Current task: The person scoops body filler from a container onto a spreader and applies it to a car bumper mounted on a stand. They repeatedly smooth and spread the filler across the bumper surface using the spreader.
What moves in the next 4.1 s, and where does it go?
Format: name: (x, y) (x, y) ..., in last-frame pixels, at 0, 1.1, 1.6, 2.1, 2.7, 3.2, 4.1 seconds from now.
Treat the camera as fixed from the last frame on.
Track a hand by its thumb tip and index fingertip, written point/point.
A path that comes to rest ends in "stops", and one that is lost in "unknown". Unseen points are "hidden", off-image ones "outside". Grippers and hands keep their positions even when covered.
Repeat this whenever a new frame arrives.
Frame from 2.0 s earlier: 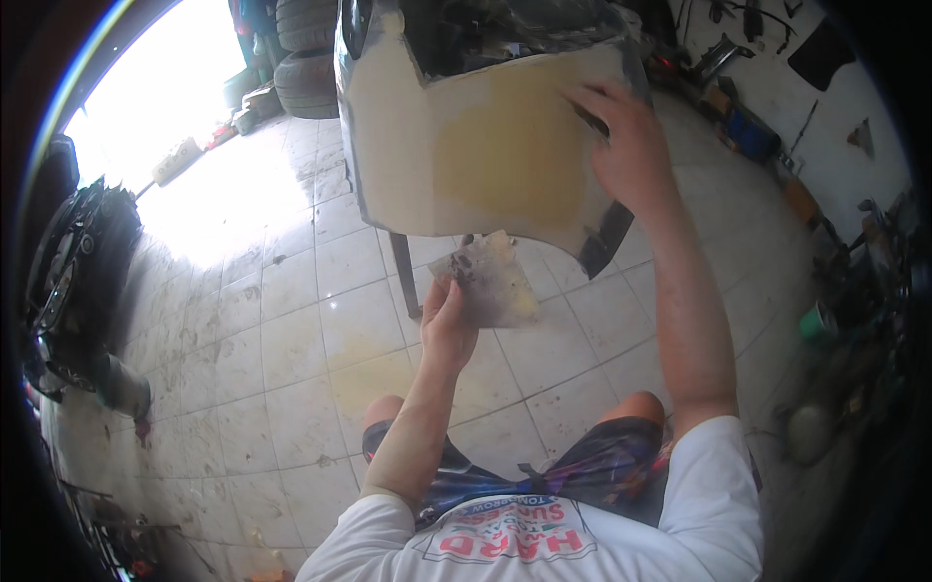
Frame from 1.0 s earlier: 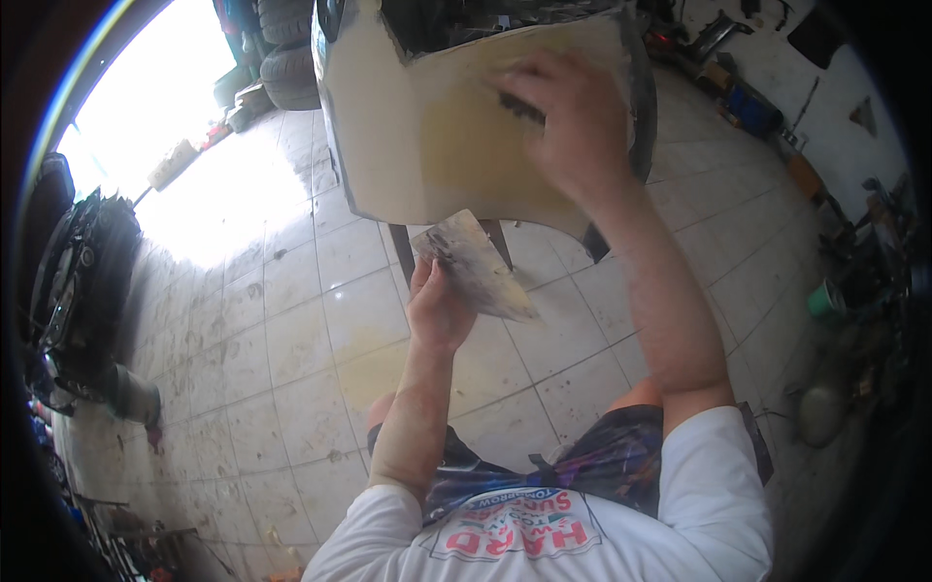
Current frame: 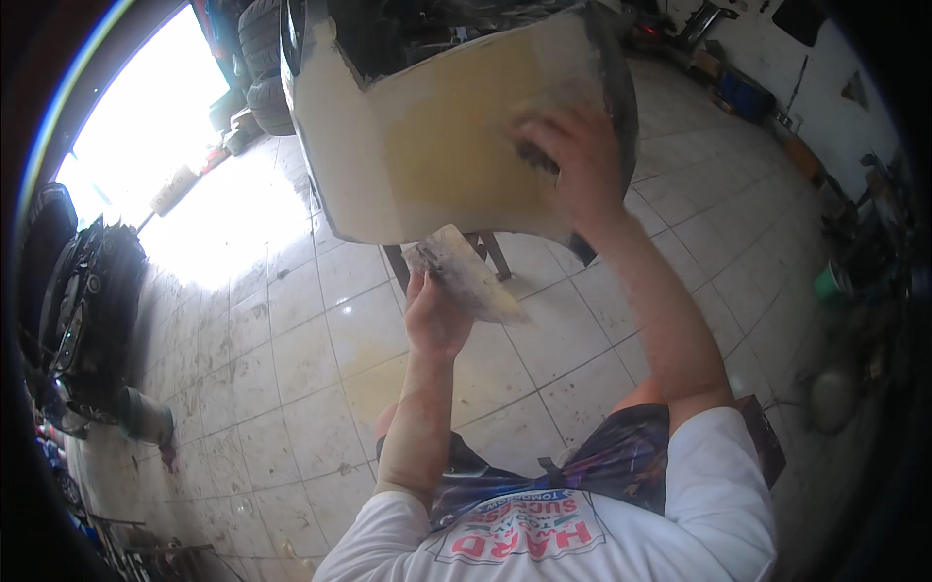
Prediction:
flat metal filler spreader with dark spots: (465, 275) (527, 331) (466, 320) (434, 320) (434, 355) (437, 374) (417, 377)
metal filler spreader with black grip edge: (546, 134) (605, 330) (609, 295) (605, 264) (600, 231) (565, 66) (493, 204)
left hand: (427, 272)/(432, 225) (510, 339)/(508, 320) (430, 309)/(438, 276) (411, 329)/(400, 302) (415, 368)/(401, 332) (418, 381)/(411, 353) (397, 389)/(390, 363)
right hand: (539, 163)/(515, 133) (598, 369)/(582, 338) (628, 302)/(621, 270) (594, 292)/(596, 252) (618, 230)/(629, 167) (570, 48)/(556, 19) (518, 233)/(535, 158)

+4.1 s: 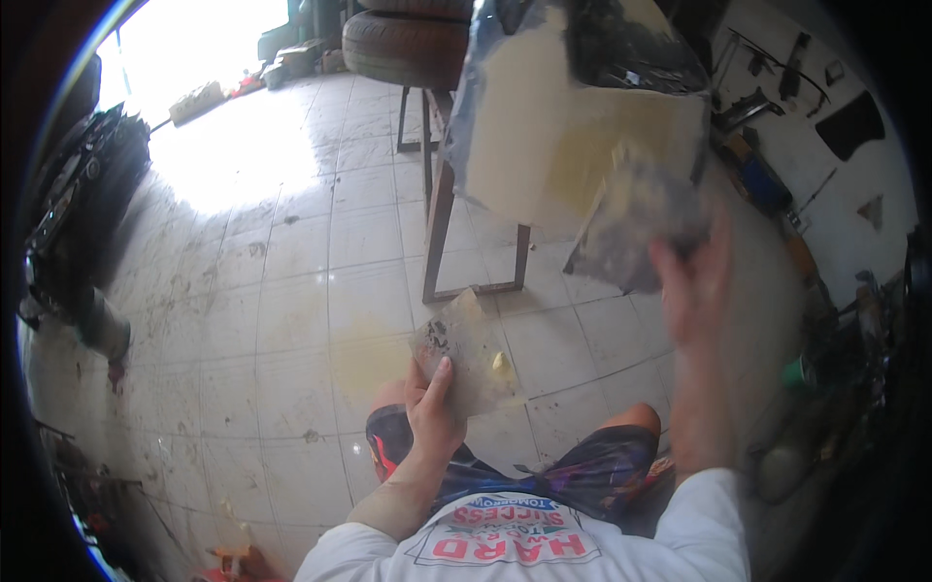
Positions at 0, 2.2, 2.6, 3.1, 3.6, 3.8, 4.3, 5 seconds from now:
flat metal filler spreader with dark spots: (469, 355) (433, 266) (462, 236) (489, 231) stops
metal filler spreader with black grip edge: (635, 221) (642, 339) (575, 173) (585, 168) (578, 177) (593, 200) (577, 188) (583, 156)
left hand: (448, 362)/(440, 336) (422, 241)/(434, 243) (443, 213)/(459, 200) (456, 207)/(483, 180) (457, 209)/(486, 183) stops
right hand: (652, 250)/(676, 200) (633, 370)/(622, 317) (580, 252)/(542, 228) (589, 249)/(553, 219) (584, 247)/(546, 220) (592, 262)/(555, 237) (586, 264)/(549, 240) (588, 230)/(560, 199)

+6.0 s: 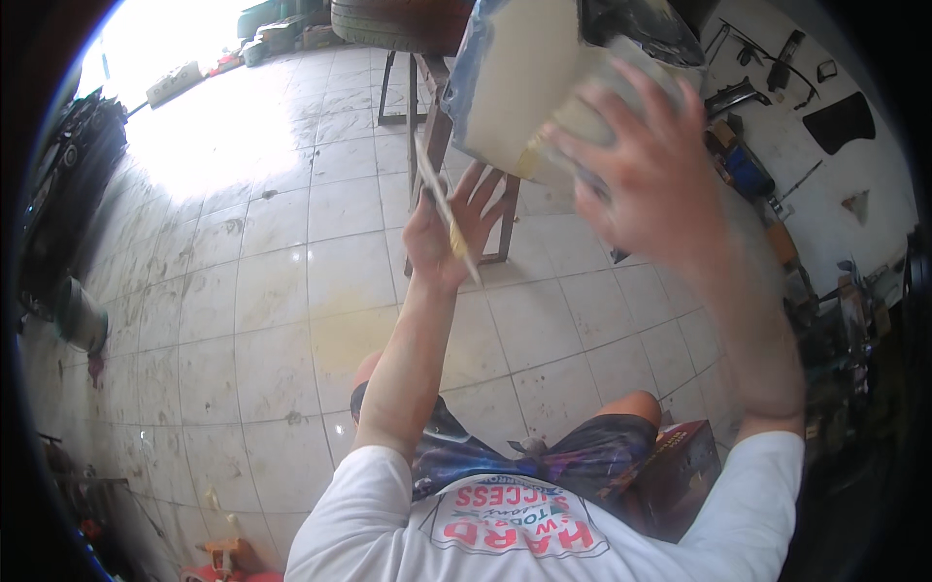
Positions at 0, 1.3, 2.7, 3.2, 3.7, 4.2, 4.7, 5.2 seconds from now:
flat metal filler spreader with dark spots: (446, 211) (497, 311) (519, 344) (477, 330) (506, 331) (565, 322) (574, 322) (581, 313)
metal filler spreader with black grip edge: (600, 119) (587, 363) (536, 341) (539, 369) (551, 356) (556, 373) (583, 352) (628, 319)
left hand: (422, 184)/(441, 183) (477, 311)/(471, 286) (515, 364)/(512, 337) (479, 335)/(454, 318) (500, 343)/(487, 322) (560, 336)/(551, 316) (568, 337)/(561, 320) (562, 314)/(560, 309)
right hand: (588, 180)/(567, 137) (623, 359)/(589, 346) (545, 356)/(533, 341) (543, 398)/(557, 374) (557, 375)/(541, 346) (561, 394)/(545, 372) (582, 369)/(579, 341) (629, 336)/(626, 309)

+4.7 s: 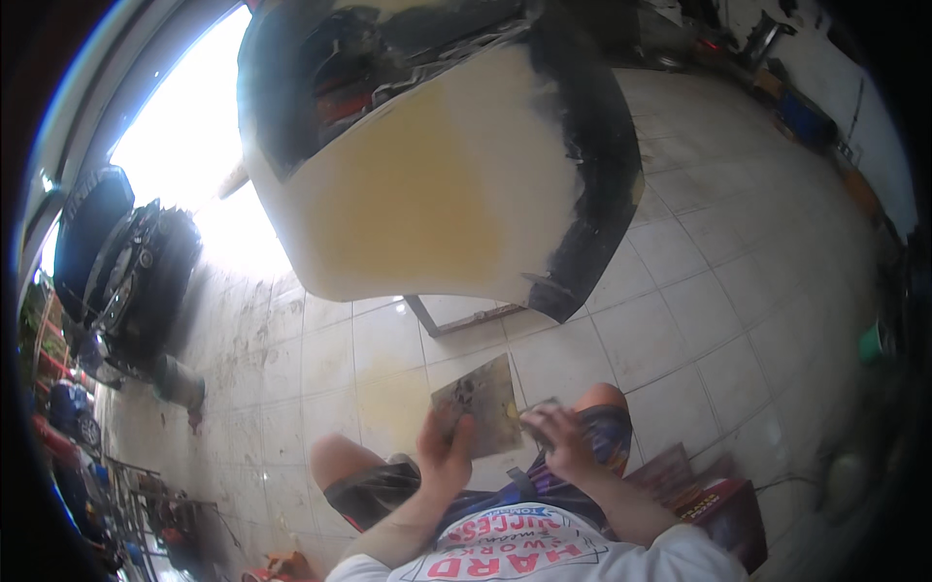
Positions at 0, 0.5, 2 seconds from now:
flat metal filler spreader with dark spots: (478, 406) (476, 399) (448, 371)
metal filler spreader with black grip edge: (539, 423) (579, 389) (515, 311)
left hand: (467, 422)/(460, 405) (446, 403)/(452, 396) (472, 304)/(481, 298)
right hand: (541, 440)/(527, 414) (579, 410)/(577, 376) (522, 337)/(499, 299)

